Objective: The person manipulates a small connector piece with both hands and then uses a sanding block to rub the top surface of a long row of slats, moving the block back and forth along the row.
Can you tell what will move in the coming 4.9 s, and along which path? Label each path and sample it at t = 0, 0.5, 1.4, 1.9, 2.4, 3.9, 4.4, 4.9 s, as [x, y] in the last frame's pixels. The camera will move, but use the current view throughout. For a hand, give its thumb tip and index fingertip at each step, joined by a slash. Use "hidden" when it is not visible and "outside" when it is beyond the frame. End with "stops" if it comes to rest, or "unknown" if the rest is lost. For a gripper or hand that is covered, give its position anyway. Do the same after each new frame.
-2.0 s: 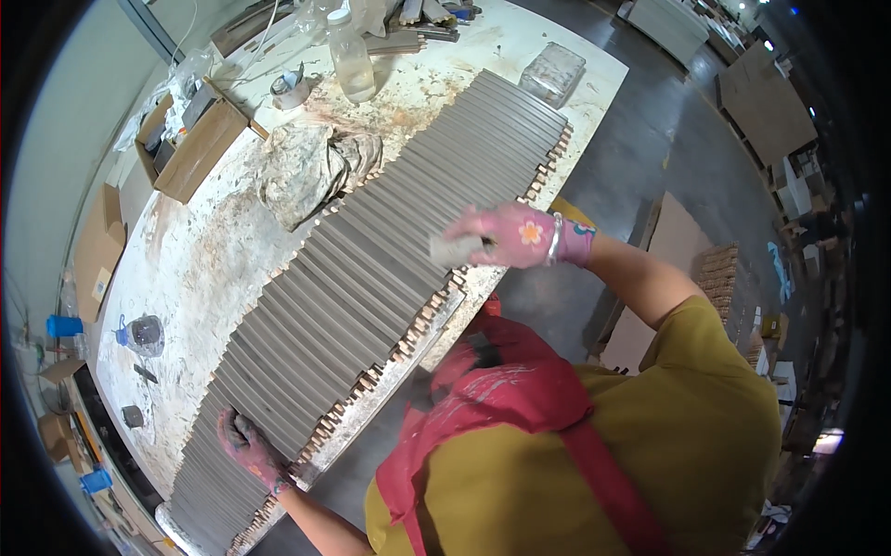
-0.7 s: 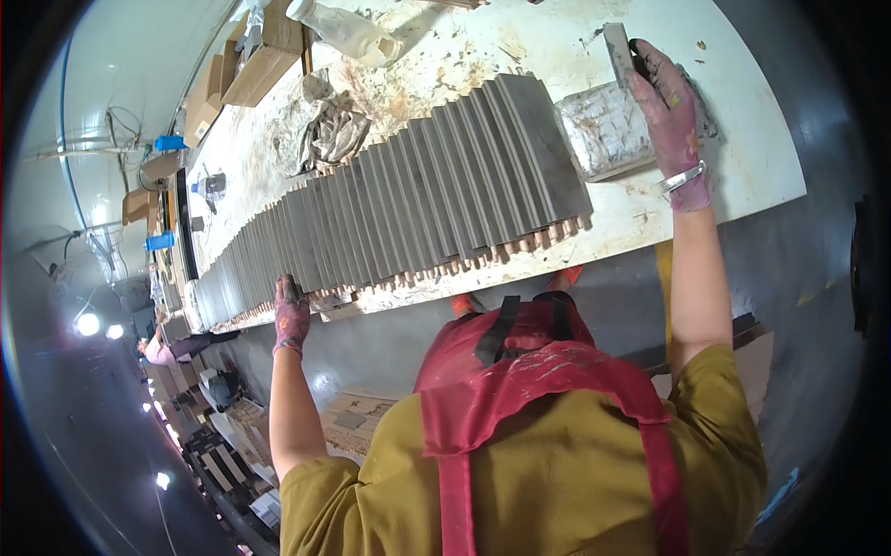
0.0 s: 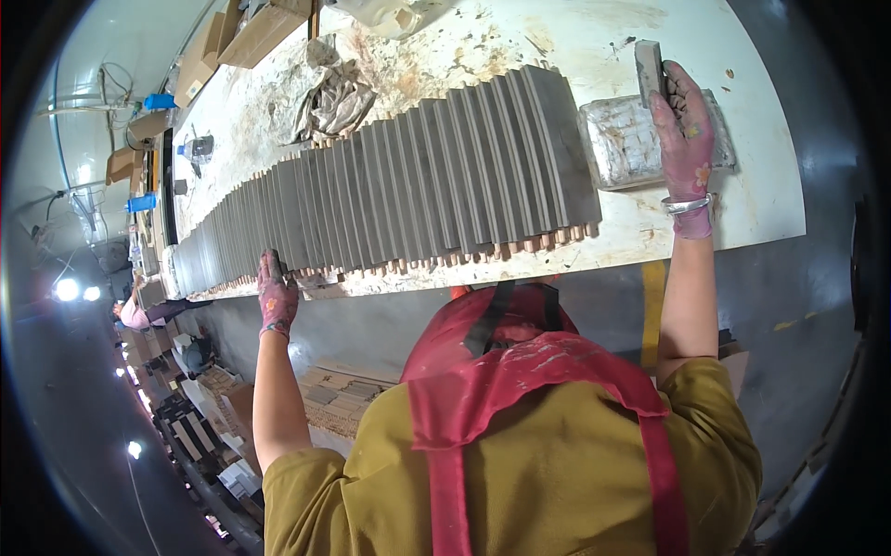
grey sanding block: [650, 72] [632, 80] [275, 216] [277, 154] [267, 188] [255, 181] [287, 198] [286, 266]
left hand: [288, 279]/[270, 251] [293, 277]/[276, 250] [237, 252]/[226, 238] [221, 242]/[209, 228] [222, 227]/[214, 214] [235, 270]/[237, 262] [256, 307]/[263, 297] [323, 303]/[335, 281]
right hand: [653, 96]/[665, 65] [624, 103]/[640, 71] [288, 218]/[267, 204] [281, 180]/[275, 158] [270, 203]/[268, 185] [255, 200]/[253, 182] [293, 224]/[287, 195] [298, 271]/[286, 244]

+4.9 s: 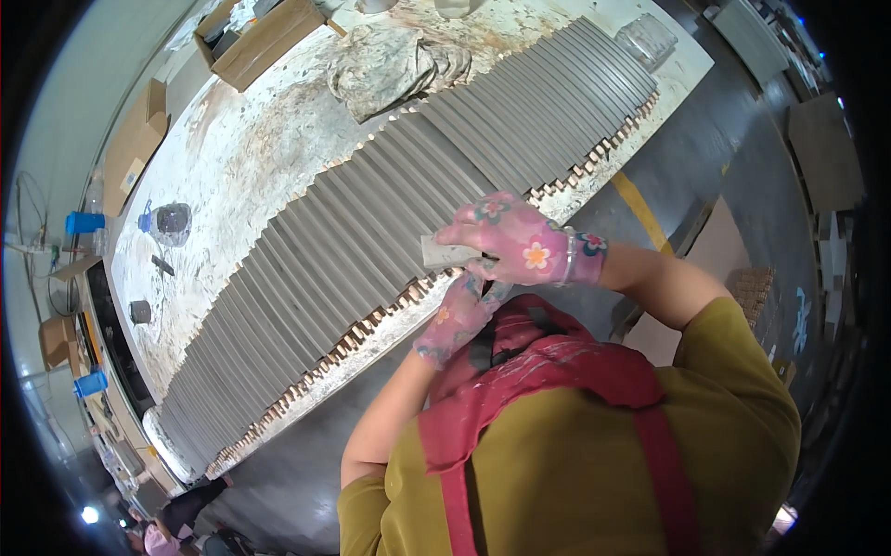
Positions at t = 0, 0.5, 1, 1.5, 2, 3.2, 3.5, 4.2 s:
grey sanding block: [448, 252] [481, 173] [467, 222] [442, 194] [426, 188] [371, 197] [376, 208] [373, 271]
left hand: [507, 284]/[503, 253] [526, 273]/[520, 239] [524, 257]/[519, 237] [516, 273]/[515, 249] [488, 279]/[490, 258] [460, 281]/[474, 262] [462, 281]/[471, 260] [433, 303]/[438, 286]
right hand: [471, 247]/[443, 213] [508, 206]/[487, 170] [495, 235]/[467, 207] [475, 231]/[450, 202] [456, 219]/[434, 189] [403, 223]/[378, 194] [413, 238]/[384, 212] [396, 270]/[366, 250]

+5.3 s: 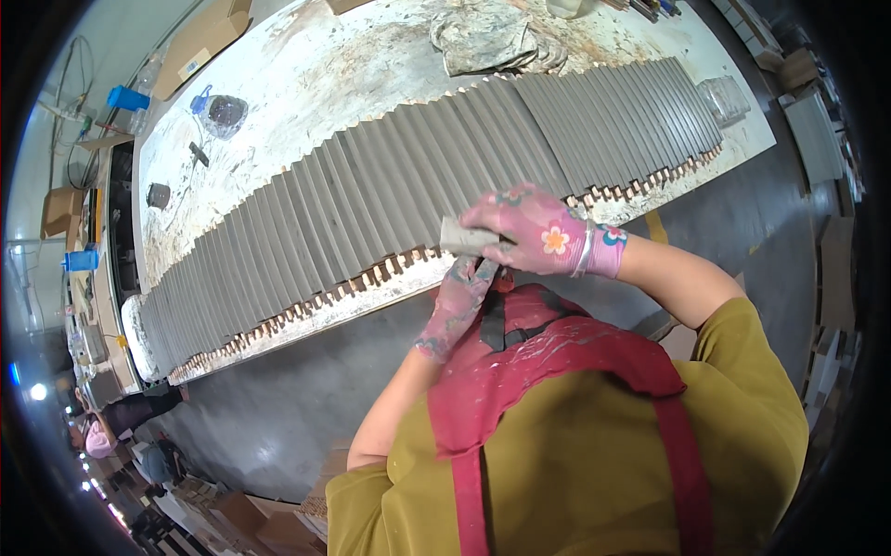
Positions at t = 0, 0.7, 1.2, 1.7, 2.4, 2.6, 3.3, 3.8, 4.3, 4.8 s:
grey sanding block: [466, 236] [419, 218] [412, 188] [410, 174] [384, 168] [350, 258] [325, 231] [378, 101] [340, 146] [290, 185]
left hand: [493, 257]/[503, 247] [457, 262]/[464, 245] [439, 264]/[450, 249] [446, 268]/[460, 251] [422, 279]/[435, 256] [416, 286]/[424, 260] [395, 295]/[416, 275] [379, 312]/[402, 294] [359, 314]/[387, 296] [353, 319]/[378, 298]
right hand: [487, 241]/[463, 209] [441, 236]/[420, 199] [431, 208]/[416, 172] [420, 209]/[417, 175] [397, 211]/[387, 174] [382, 260]/[358, 232] [348, 227]/[327, 198] [365, 138]/[372, 113] [339, 162]/[338, 144] [306, 197]/[300, 178]

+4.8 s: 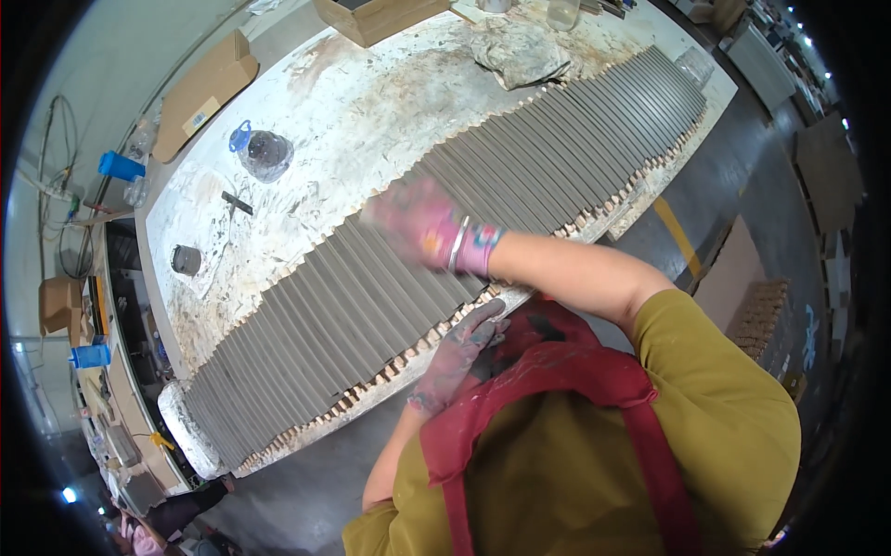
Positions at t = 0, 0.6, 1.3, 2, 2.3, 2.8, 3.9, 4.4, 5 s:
grey sanding block: [379, 213] [455, 155] [426, 278] [487, 268] [488, 280] [472, 244] [447, 283] [416, 241] [359, 234]
left hand: [491, 330]/[498, 307] [505, 336]/[520, 297] [502, 322]/[517, 295] [508, 317]/[515, 294] [506, 312]/[509, 289] [489, 332]/[499, 303] [456, 343]/[478, 317] [448, 345]/[470, 320] [433, 355]/[459, 327]
right hand: [400, 221]/[388, 204] [455, 199]/[446, 170] [452, 288]/[432, 261] [510, 280]/[497, 249] [509, 289]/[495, 260] [490, 272]/[479, 244] [466, 294]/[454, 262] [430, 278]/[415, 246] [371, 245]/[364, 220]

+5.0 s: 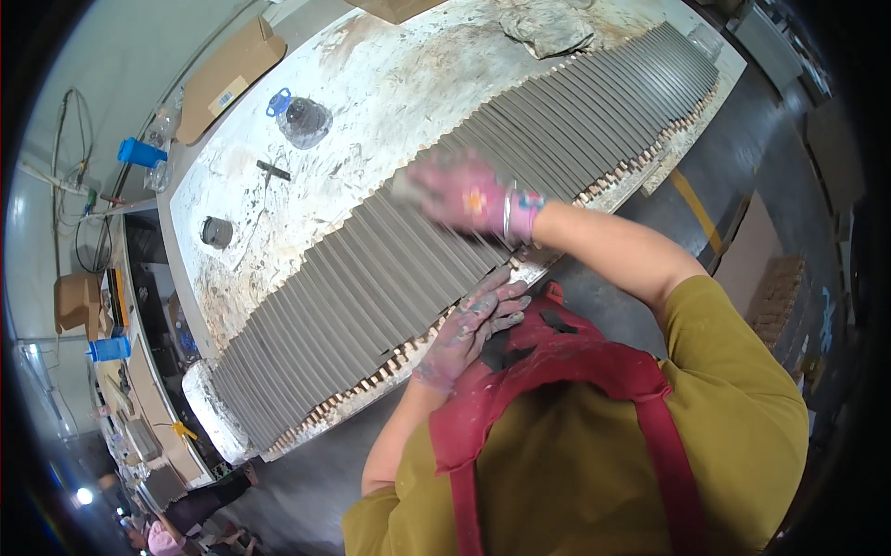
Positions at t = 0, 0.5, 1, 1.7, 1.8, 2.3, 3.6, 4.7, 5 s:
grey sanding block: [408, 186] [407, 143] [372, 205] [365, 208] [351, 251] [426, 244] [440, 218] [412, 270] [424, 252]
left hand: [490, 300]/[509, 277] [474, 312]/[495, 291] [467, 317]/[489, 296] [459, 324]/[482, 303] [458, 330]/[485, 311] [474, 326]/[493, 303] [496, 303]/[496, 274] [465, 318]/[476, 290] [463, 323]/[475, 294]
right hand: [420, 197]/[412, 173] [403, 172]/[400, 157] [384, 222]/[371, 208] [372, 223]/[365, 203] [367, 258]/[354, 235] [446, 248]/[434, 213] [469, 233]/[448, 210] [435, 276]/[417, 254] [456, 265]/[433, 244]

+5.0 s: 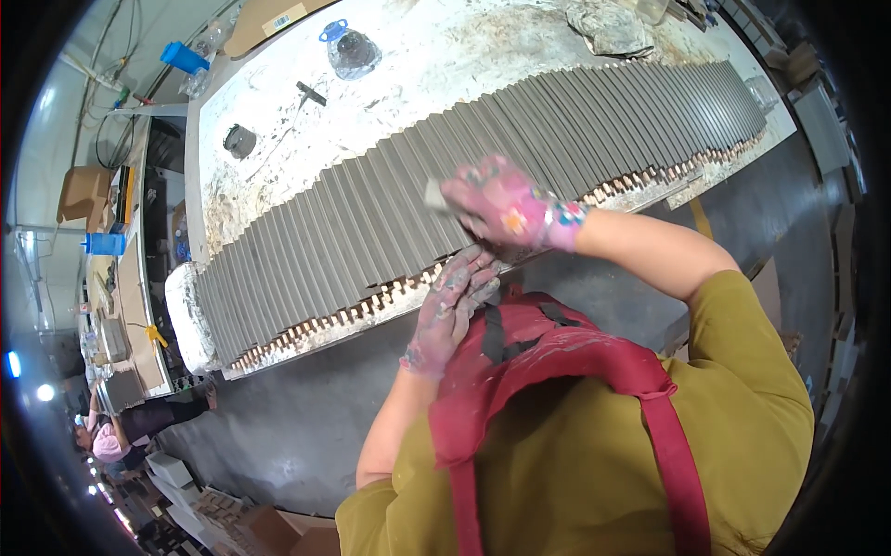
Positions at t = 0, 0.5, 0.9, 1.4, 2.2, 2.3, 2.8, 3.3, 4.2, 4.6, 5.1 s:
grey sanding block: [440, 196] [488, 247] [485, 194] [425, 185] [421, 194] [422, 195] [422, 211] [405, 256] [401, 154] [386, 139] [337, 183]
left hand: [460, 274]/[478, 252] [463, 276]/[478, 252] [474, 277]/[482, 253] [448, 283]/[469, 264] [441, 289]/[469, 264] [441, 287]/[468, 262] [444, 287]/[466, 264] [421, 297]/[446, 280] [416, 299]/[446, 274] [406, 297]/[437, 278] [395, 299]/[427, 280]
right hand: [467, 218]/[451, 191] [509, 243]/[491, 215] [504, 208]/[491, 177] [443, 194]/[433, 165] [443, 216]/[430, 188] [447, 220]/[432, 191] [448, 234]/[438, 208] [422, 258]/[409, 230] [417, 186]/[409, 158] [387, 165]/[395, 142] [344, 196]/[347, 174]

